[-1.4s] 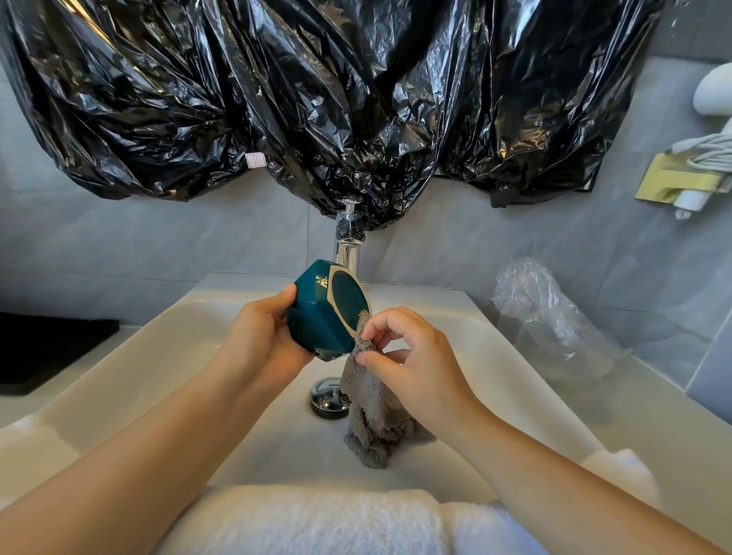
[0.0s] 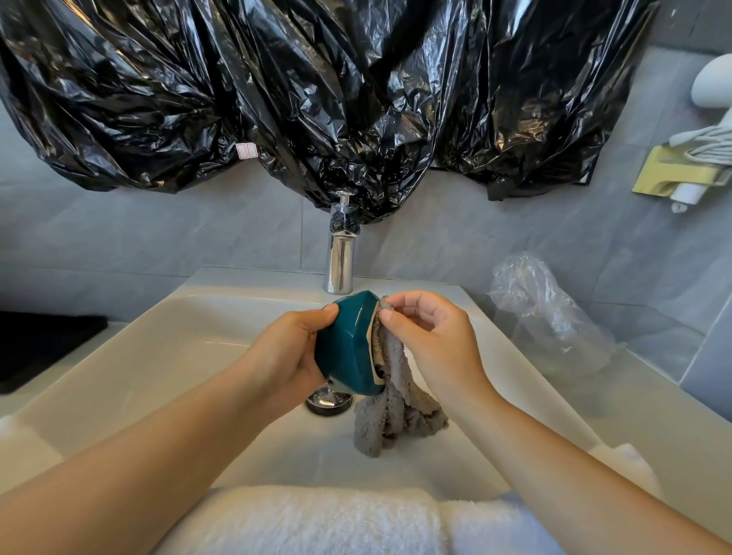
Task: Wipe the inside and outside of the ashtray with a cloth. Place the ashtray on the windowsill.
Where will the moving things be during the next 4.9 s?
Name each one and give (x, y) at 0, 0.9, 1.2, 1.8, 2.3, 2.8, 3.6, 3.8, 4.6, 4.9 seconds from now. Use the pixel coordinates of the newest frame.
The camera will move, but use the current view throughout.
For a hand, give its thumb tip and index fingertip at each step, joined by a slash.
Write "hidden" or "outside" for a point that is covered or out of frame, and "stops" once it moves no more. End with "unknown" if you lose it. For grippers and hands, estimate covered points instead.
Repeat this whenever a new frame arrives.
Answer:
teal faceted ashtray: (350, 342) (345, 339) (339, 341) (316, 339) (319, 342) (327, 353) outside hidden hidden outside
gray cloth: (392, 398) (392, 401) (387, 406) (394, 408) (381, 419) (405, 365) outside outside outside outside
left hand: (340, 311)/(365, 310) (329, 309)/(357, 308) (322, 312)/(347, 312) (300, 309)/(310, 310) (304, 312)/(310, 315) (317, 318)/(319, 321) outside/(722, 514) unknown
right hand: (385, 309)/(384, 302) (371, 318)/(364, 311) (365, 346)/(359, 340) (404, 333)/(406, 319) (363, 412)/(380, 385) (397, 354)/(407, 350) outside outside outside outside

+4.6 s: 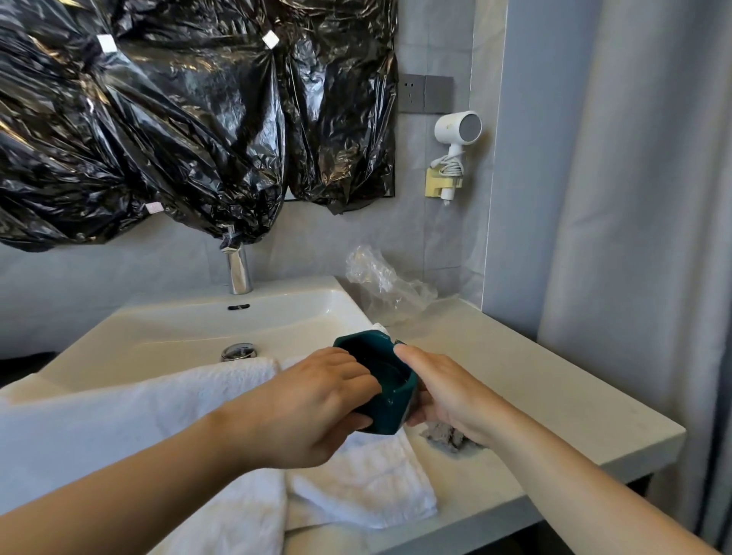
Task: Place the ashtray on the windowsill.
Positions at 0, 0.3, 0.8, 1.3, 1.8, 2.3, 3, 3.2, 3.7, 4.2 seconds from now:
teal faceted ashtray: (377, 381) (362, 377) (305, 340) (123, 321) outside outside outside outside outside outside
left hand: (367, 413)/(360, 408) (325, 329)/(315, 329) (276, 322)/(285, 339) (98, 316)/(108, 323) outside outside outside outside outside outside
right hand: (394, 345)/(380, 379) (383, 345)/(371, 374) (324, 304)/(314, 337) (225, 333)/(230, 341) (85, 336)/(86, 344) (80, 332)/(76, 339) (77, 341)/(73, 344) (78, 340)/(73, 344) (77, 343)/(72, 346) (81, 329)/(74, 329)

